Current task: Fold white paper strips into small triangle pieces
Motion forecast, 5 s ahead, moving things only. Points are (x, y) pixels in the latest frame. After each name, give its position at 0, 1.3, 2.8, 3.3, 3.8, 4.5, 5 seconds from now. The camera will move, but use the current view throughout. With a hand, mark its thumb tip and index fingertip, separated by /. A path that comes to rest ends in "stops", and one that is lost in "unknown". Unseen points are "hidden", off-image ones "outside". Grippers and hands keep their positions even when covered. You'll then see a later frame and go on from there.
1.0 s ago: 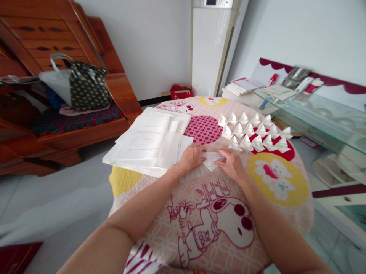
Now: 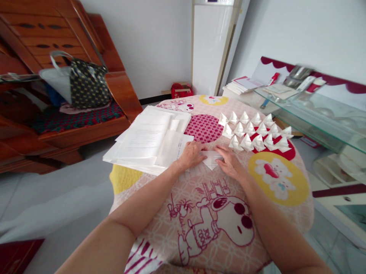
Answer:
left hand: (204, 156)/(206, 152) (202, 157)/(202, 161) (204, 162)/(206, 162) (202, 161)/(202, 163) (194, 154)/(193, 155) (207, 156)/(208, 148) (211, 157)/(210, 151)
right hand: (218, 160)/(211, 149) (218, 161)/(214, 165) (229, 156)/(226, 156) (218, 161)/(214, 165) (212, 170)/(211, 166) (219, 157)/(213, 158) (214, 159)/(215, 158)

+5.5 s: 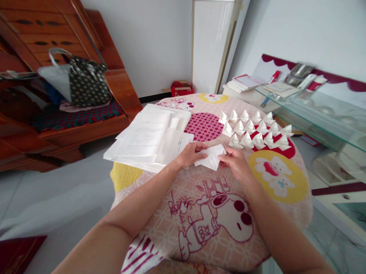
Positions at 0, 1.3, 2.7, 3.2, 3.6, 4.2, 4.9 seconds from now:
left hand: (209, 157)/(210, 152) (198, 159)/(201, 153) (202, 161)/(202, 164) (200, 158)/(198, 160) stops
right hand: (217, 157)/(217, 155) (218, 159)/(214, 152) (218, 164)/(219, 171) (223, 161)/(224, 168) (223, 160)/(225, 166) stops

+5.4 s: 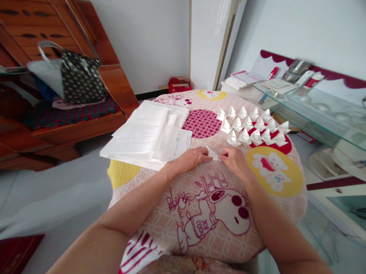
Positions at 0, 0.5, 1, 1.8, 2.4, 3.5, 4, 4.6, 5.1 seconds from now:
left hand: (201, 160)/(211, 162) (202, 160)/(211, 163) (197, 159)/(201, 164) (201, 155)/(202, 157) (192, 157)/(202, 153) (200, 149)/(200, 150) (205, 148)/(201, 150) (205, 147)/(208, 146) (210, 152)/(212, 152)
right hand: (222, 156)/(221, 159) (215, 157)/(211, 157) (218, 159)/(216, 160) (209, 159)/(210, 161) (211, 159)/(210, 161) (229, 140)/(223, 145) (218, 147)/(218, 151) (215, 150)/(220, 158) (215, 153)/(217, 159)

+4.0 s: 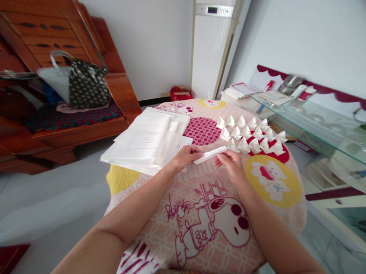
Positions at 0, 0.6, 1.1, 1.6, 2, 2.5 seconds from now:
small folded white paper: (211, 155) (212, 158) (210, 161) (210, 163) (209, 162) (207, 159)
left hand: (205, 155)/(201, 157) (205, 154)/(208, 154) (210, 160)/(212, 159) (211, 164)/(213, 162) (208, 163)/(212, 160) (209, 157)/(206, 161)
right hand: (218, 155)/(218, 159) (215, 157)/(220, 166) (215, 161)/(217, 166) (214, 160)/(214, 164) (215, 159)/(217, 168) (212, 161)/(220, 171)

